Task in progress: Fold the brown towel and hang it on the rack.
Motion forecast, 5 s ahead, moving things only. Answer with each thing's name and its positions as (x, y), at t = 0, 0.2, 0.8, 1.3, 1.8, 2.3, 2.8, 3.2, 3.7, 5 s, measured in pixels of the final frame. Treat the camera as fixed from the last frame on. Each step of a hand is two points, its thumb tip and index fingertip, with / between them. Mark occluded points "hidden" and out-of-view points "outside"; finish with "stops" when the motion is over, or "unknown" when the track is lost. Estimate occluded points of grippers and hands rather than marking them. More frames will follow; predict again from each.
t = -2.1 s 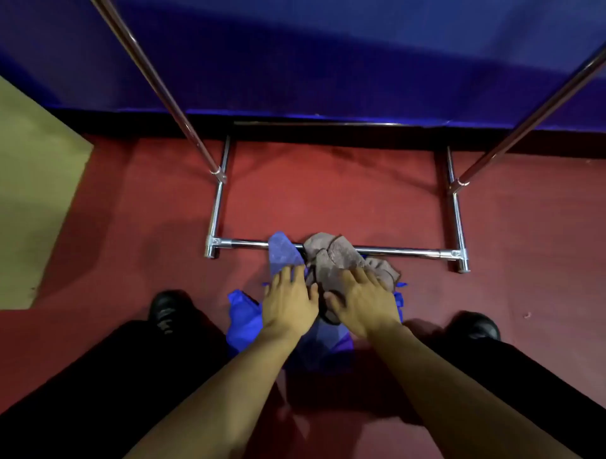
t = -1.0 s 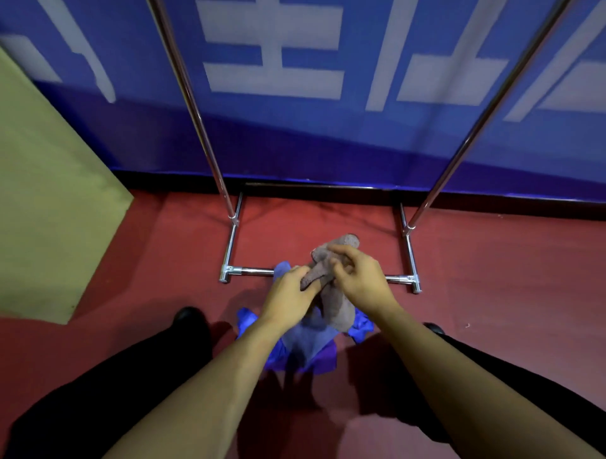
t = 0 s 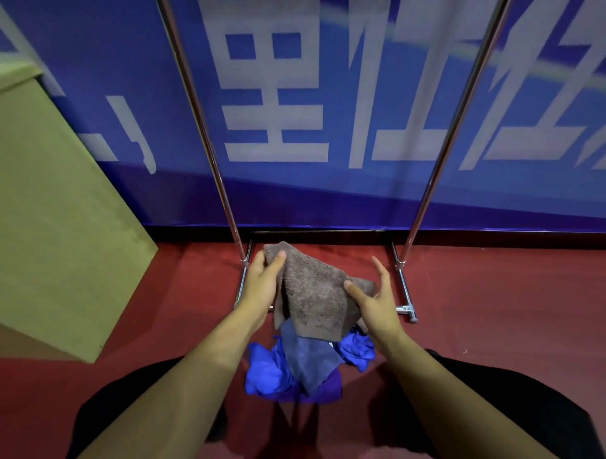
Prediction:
brown towel: (315, 293) (312, 291) (318, 299) (317, 285) (316, 296) (318, 297) (312, 297) (316, 306) (314, 311) (309, 311)
left hand: (284, 253)/(287, 252) (273, 261)/(277, 261) (263, 277)/(259, 268) (257, 274)/(256, 267) (265, 283)/(256, 258) (262, 285)/(258, 270) (267, 298)/(268, 283) (247, 305)/(271, 310) (277, 315)/(273, 301) (254, 270)/(259, 278)
right hand: (343, 285)/(366, 259) (352, 278)/(353, 265) (372, 276)/(372, 268) (373, 270)/(376, 263) (365, 281)/(373, 259) (363, 290)/(376, 268) (361, 298)/(364, 294) (371, 304)/(360, 304) (353, 315)/(362, 306) (344, 331)/(347, 320)

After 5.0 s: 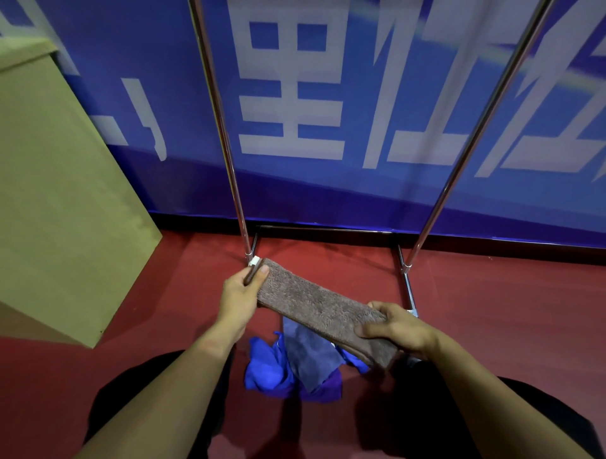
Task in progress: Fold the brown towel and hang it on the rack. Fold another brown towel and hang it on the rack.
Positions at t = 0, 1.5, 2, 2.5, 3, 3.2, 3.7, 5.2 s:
brown towel: (320, 311) (315, 287) (319, 294) (313, 245) (230, 43) outside outside hidden
left hand: (266, 267)/(271, 275) (312, 254)/(322, 268) (311, 249)/(320, 277) (308, 230)/(310, 231) (214, 41)/(214, 26) outside outside (289, 302)/(284, 290)
right hand: (356, 334)/(358, 323) (340, 289)/(343, 266) (340, 281)/(345, 287) (322, 217)/(325, 221) (245, 25)/(235, 5) outside outside (321, 303)/(324, 288)

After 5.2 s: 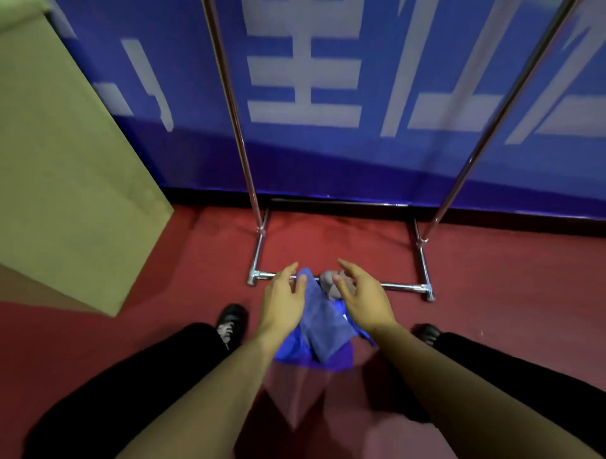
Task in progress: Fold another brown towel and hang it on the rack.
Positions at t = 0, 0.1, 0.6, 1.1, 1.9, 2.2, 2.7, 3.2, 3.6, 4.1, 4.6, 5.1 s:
brown towel: (332, 283) (332, 283) (332, 283) (347, 278) (343, 272) (323, 268) (343, 275) (336, 267) (335, 279) (336, 289) (340, 265) (345, 266)
left hand: (303, 277)/(297, 264) (303, 291)/(298, 279) (318, 301)/(311, 295) (337, 289)/(335, 291) (300, 230)/(302, 232) (291, 230)/(291, 230) (312, 212)/(318, 216) (296, 197)/(303, 208) (265, 238)/(260, 234) (274, 269)/(269, 247) (269, 248)/(263, 235) (277, 246)/(267, 221)
right hand: (336, 278)/(338, 263) (340, 290)/(341, 277) (341, 298)/(346, 289) (360, 293)/(372, 286) (377, 235)/(384, 224) (360, 265)/(383, 221) (368, 285)/(390, 280) (373, 276)/(355, 270) (387, 291)/(402, 252) (397, 281)/(400, 258) (414, 249)/(418, 240) (413, 248)/(425, 221)

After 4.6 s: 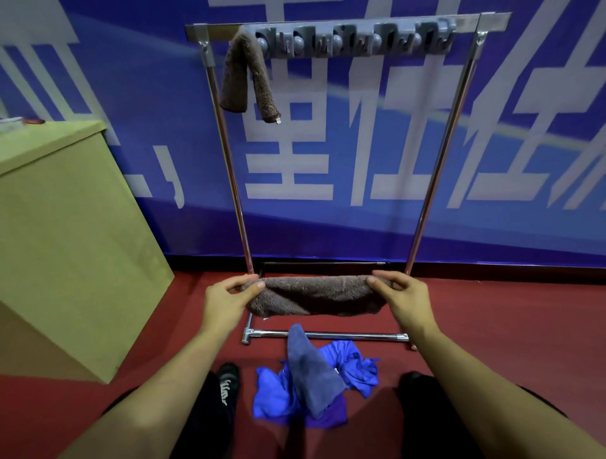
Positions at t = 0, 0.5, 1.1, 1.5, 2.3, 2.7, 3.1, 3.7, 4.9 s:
brown towel: (316, 295) (320, 296) (318, 294) (317, 304) (318, 316) (318, 317) (320, 304) (280, 309) (278, 298)
left hand: (263, 286)/(258, 277) (269, 282)/(262, 265) (267, 296)/(254, 259) (267, 296)/(267, 286) (279, 322)/(274, 304) (277, 322)/(276, 307) (270, 292)/(261, 276) (297, 287)/(294, 274) (286, 252)/(298, 275)
right hand: (369, 282)/(372, 275) (368, 280)/(375, 261) (365, 292)/(375, 260) (368, 291)/(369, 286) (360, 323)/(362, 306) (362, 319)/(371, 306) (366, 315)/(370, 298) (317, 315)/(331, 292) (317, 282)/(322, 264)

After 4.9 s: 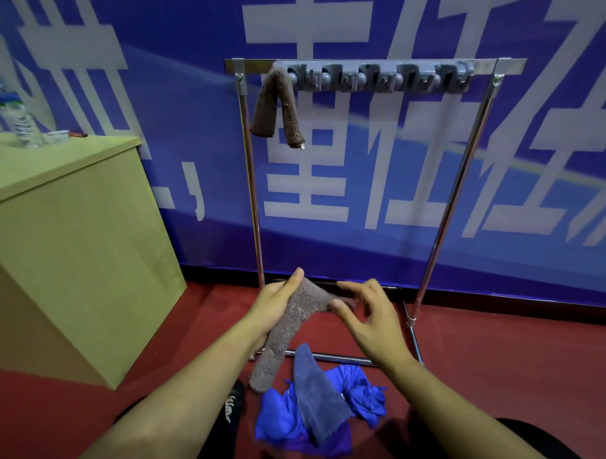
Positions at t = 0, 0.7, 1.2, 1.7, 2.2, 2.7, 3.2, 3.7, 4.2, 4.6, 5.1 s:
brown towel: (294, 314) (313, 307) (331, 287) (338, 213) (338, 107) (318, 96) (313, 101) (315, 104) (314, 110) (315, 116) (315, 116)
left hand: (304, 270)/(314, 293) (313, 274)/(322, 288) (320, 289)/(322, 281) (322, 212)/(325, 206) (315, 100)/(324, 65) (298, 95)/(310, 57) (294, 102)/(300, 76) (297, 105)/(307, 58) (305, 111)/(301, 79) (301, 126)/(297, 100) (298, 273)/(298, 263)
right hand: (333, 301)/(338, 285) (331, 286)/(343, 290) (342, 279)/(350, 277) (349, 196)/(355, 199) (344, 63)/(344, 65) (322, 56)/(324, 62) (322, 78)/(326, 83) (324, 71)/(317, 67) (319, 84)/(316, 78) (329, 96)/(329, 81) (337, 257)/(337, 248)

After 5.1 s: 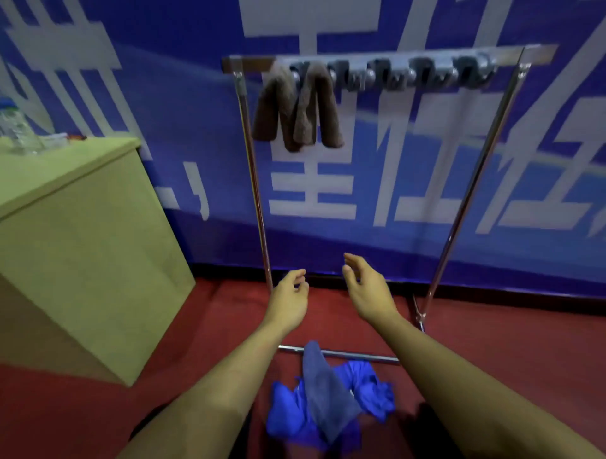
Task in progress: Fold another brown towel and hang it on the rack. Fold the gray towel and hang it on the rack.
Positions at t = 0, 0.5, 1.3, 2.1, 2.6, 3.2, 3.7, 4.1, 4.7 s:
blue-gray towel: (328, 393) (328, 393) (321, 362) (327, 333) (316, 337) (331, 343) (329, 315) (330, 318) (334, 322)
left hand: (304, 285)/(305, 273) (305, 390)/(308, 383) (315, 399)/(307, 400) (315, 363)/(322, 362) (308, 350)/(324, 349) (284, 328)/(285, 318) (283, 309)/(280, 301) (283, 307)/(279, 295) (289, 324)/(280, 298)
right hand: (345, 268)/(345, 257) (343, 381)/(343, 374) (330, 383)/(336, 376) (330, 348)/(323, 330) (326, 303)/(319, 278) (378, 313)/(373, 305) (380, 312)/(381, 305) (382, 305)/(383, 294) (376, 322)/(386, 291)

